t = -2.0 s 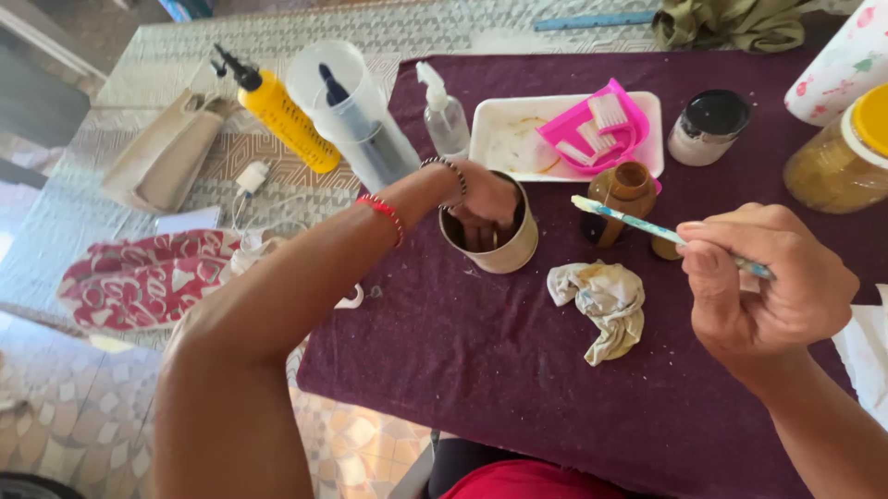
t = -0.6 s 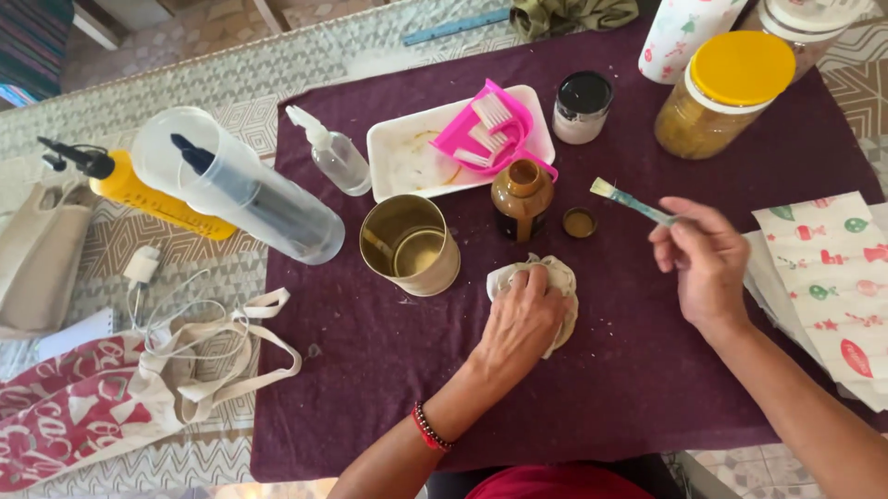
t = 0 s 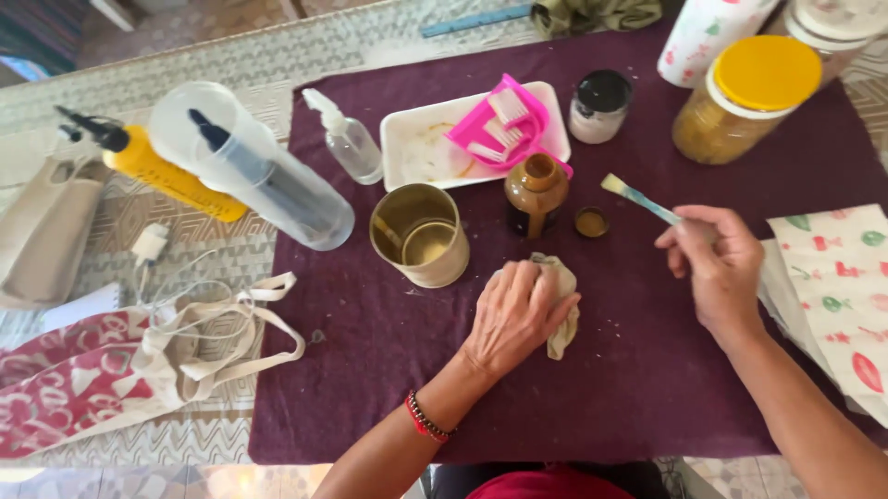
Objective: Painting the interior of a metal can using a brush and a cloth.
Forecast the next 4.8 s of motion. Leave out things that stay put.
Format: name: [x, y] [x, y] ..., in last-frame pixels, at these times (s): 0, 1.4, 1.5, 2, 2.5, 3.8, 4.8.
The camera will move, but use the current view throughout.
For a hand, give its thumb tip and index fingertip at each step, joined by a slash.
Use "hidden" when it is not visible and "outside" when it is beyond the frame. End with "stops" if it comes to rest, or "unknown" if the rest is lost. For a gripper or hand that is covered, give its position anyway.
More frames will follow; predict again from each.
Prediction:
blue-handled paintbrush: [655, 208] [589, 266] [594, 253] [668, 204] [701, 226] [420, 221] [437, 207]
stained white rag: [555, 298] [542, 346] [546, 329] [579, 293] [576, 299] [535, 303] [379, 408]
left hand: [579, 292]/[546, 278] [547, 304]/[521, 315] [536, 297]/[514, 306] [570, 360]/[536, 342] [565, 337]/[561, 289] [571, 320]/[568, 323] [378, 395]/[374, 383]
right hand: [679, 224]/[677, 214] [544, 337]/[583, 309] [557, 325]/[593, 302] [596, 249]/[640, 248] [606, 250]/[663, 262] [441, 229]/[436, 222] [457, 213]/[456, 202]

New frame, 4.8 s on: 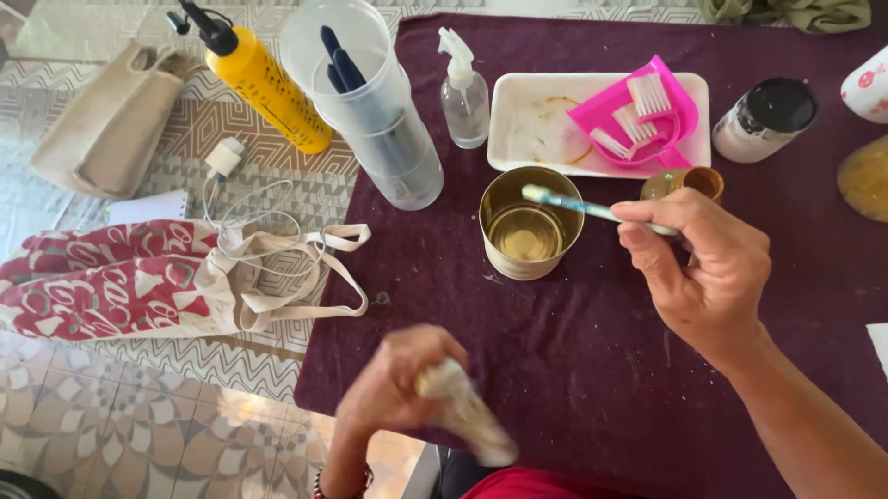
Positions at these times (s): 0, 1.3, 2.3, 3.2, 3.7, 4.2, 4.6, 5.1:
blue-handled paintbrush: [597, 211] [536, 211] [550, 198] [544, 196] [525, 225] [538, 222] [529, 233] [557, 199]
stained white rag: [461, 405] [414, 300] stops
left hand: [460, 390]/[457, 375] [489, 185]/[484, 183] stops
right hand: [623, 226]/[621, 211] [556, 231]/[546, 220] [558, 221]/[550, 213] [560, 219]/[547, 211] [544, 233]/[527, 228] [565, 224]/[543, 218] [554, 229]/[539, 230] [567, 219]/[555, 209]

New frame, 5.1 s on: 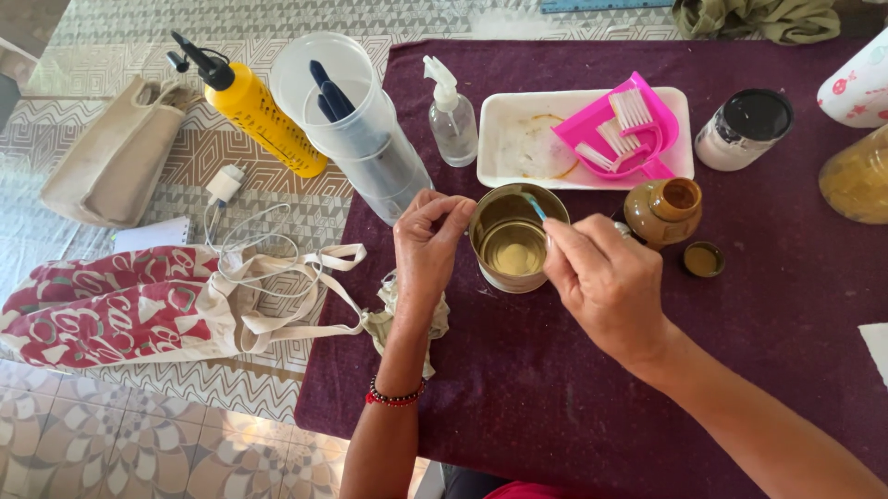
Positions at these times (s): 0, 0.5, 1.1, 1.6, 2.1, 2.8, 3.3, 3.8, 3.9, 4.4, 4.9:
blue-handled paintbrush: [541, 215] [526, 227] [535, 214] hidden hidden hidden hidden hidden hidden hidden hidden
metal can: [516, 238] [517, 240] [511, 242] [504, 264] [513, 257] [514, 262] [513, 262] [513, 264] [514, 262] [502, 282] [506, 271]
right hand: [552, 234]/[540, 225] [534, 251]/[523, 247] [543, 242]/[534, 217] [498, 240]/[521, 230] [467, 217]/[496, 225] [473, 210]/[492, 230] [470, 214]/[490, 234] [473, 219]/[493, 233] [470, 219]/[487, 232] [472, 249]/[492, 256] [479, 230]/[497, 237]

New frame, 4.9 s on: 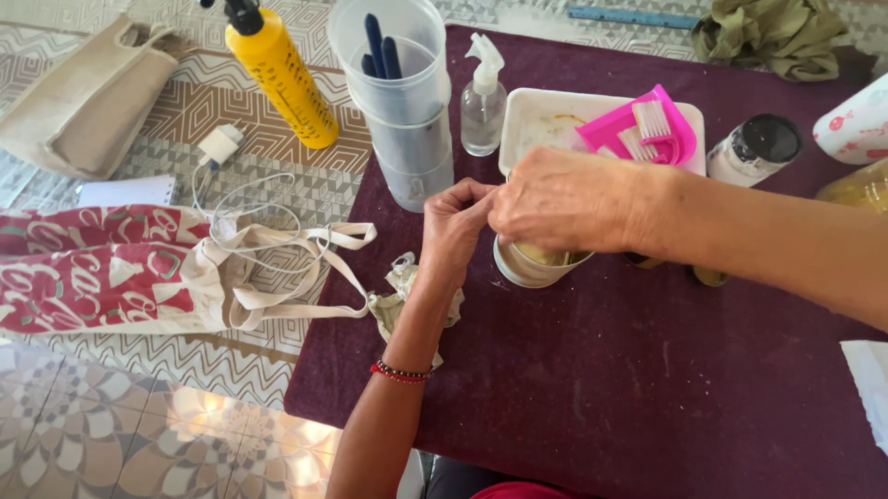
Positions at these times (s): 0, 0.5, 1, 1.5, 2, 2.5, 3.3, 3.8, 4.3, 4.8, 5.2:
blue-handled paintbrush: hidden hidden hidden [585, 214] [593, 206] [579, 234] [600, 203] [584, 234] [585, 210] [596, 209] [583, 209]
metal can: [537, 262] [538, 265] [543, 251] [551, 233] stops
right hand: [515, 218]/[532, 226] [494, 220]/[514, 233] [518, 215]/[543, 219] [623, 222]/[620, 210] [612, 221]/[606, 210] [599, 230]/[580, 229] [626, 213]/[611, 199] [613, 235]/[593, 231] [602, 227]/[591, 218] [606, 223]/[600, 213] [598, 225]/[590, 212]

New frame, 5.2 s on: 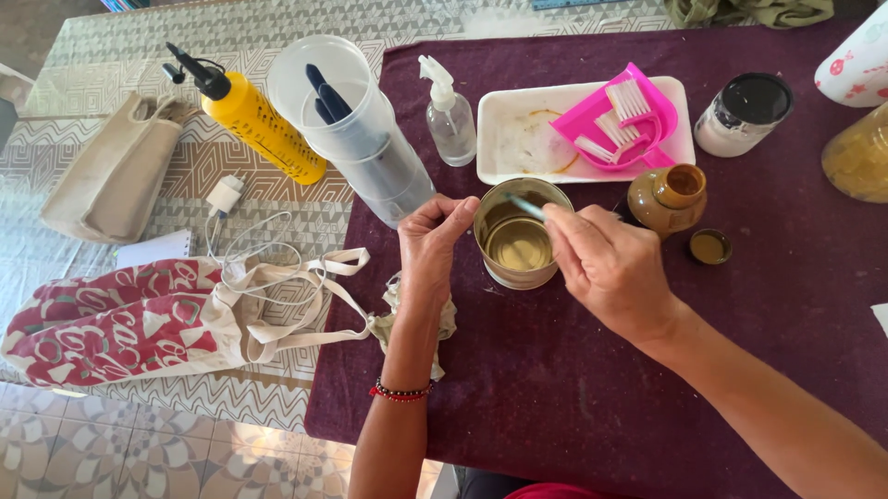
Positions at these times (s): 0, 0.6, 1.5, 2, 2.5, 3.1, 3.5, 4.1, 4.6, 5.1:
blue-handled paintbrush: [536, 211] [532, 214] [667, 171] [689, 173] [692, 174] [694, 183] [710, 173] [722, 179] [716, 179] [697, 198]
metal can: [522, 234] [521, 236] [543, 215] [551, 254] [550, 288] [578, 270] [592, 272] [572, 272] [557, 259] [557, 247]
left hand: [477, 199]/[472, 210] [479, 199]/[473, 209] [588, 239]/[537, 170] [606, 323]/[556, 209] [573, 377]/[500, 302] [614, 386]/[516, 312] [625, 329]/[506, 286] [541, 270]/[513, 198] [502, 203]/[509, 201] [560, 190]/[541, 180]
right hand: [553, 224]/[543, 213] [545, 228]/[530, 218] [727, 154]/[709, 159] [745, 162]/[724, 160] [750, 160]/[733, 158] [755, 168]/[731, 170] [769, 156]/[751, 156] [775, 165]/[757, 165] [766, 163]/[751, 164] [740, 182]/[734, 197]

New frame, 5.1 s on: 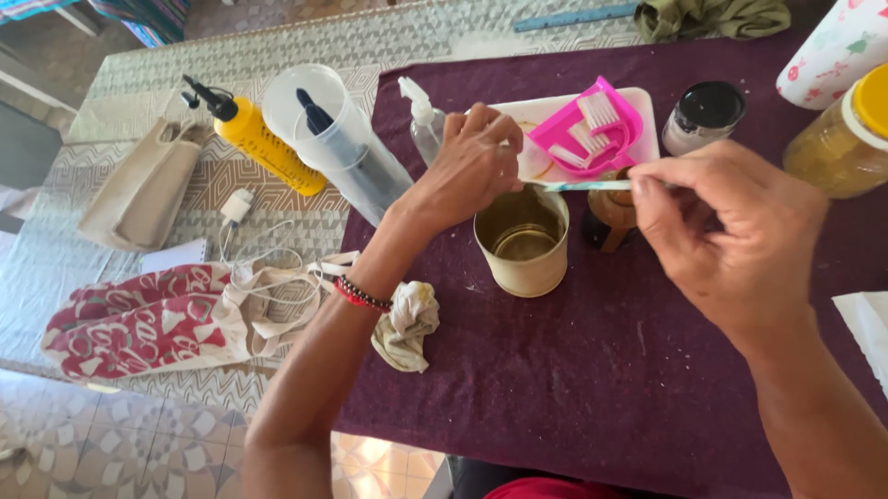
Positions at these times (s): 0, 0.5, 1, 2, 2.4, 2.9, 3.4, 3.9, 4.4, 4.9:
blue-handled paintbrush: [605, 184] [631, 177] [631, 184] [525, 211] [513, 220] [511, 211] [513, 196] [502, 216] [504, 205] [508, 213]
metal can: [523, 241] [527, 237] [534, 236] [503, 230] stops
left hand: [526, 189]/[509, 181] [544, 189]/[529, 188] [517, 201]/[509, 194] [406, 204]/[383, 182] [416, 236]/[400, 172] [441, 243]/[406, 169] [445, 250]/[403, 171] [445, 253]/[405, 171] [447, 258]/[404, 171] [444, 262]/[404, 171]
right hand: [637, 170]/[634, 182] [665, 157]/[662, 173] [666, 177]/[652, 186] [553, 216]/[567, 218] [543, 221]/[549, 218] [535, 210]/[545, 228] [529, 199]/[537, 218] [508, 224]/[520, 244] [516, 206]/[527, 222] [511, 223]/[525, 241]

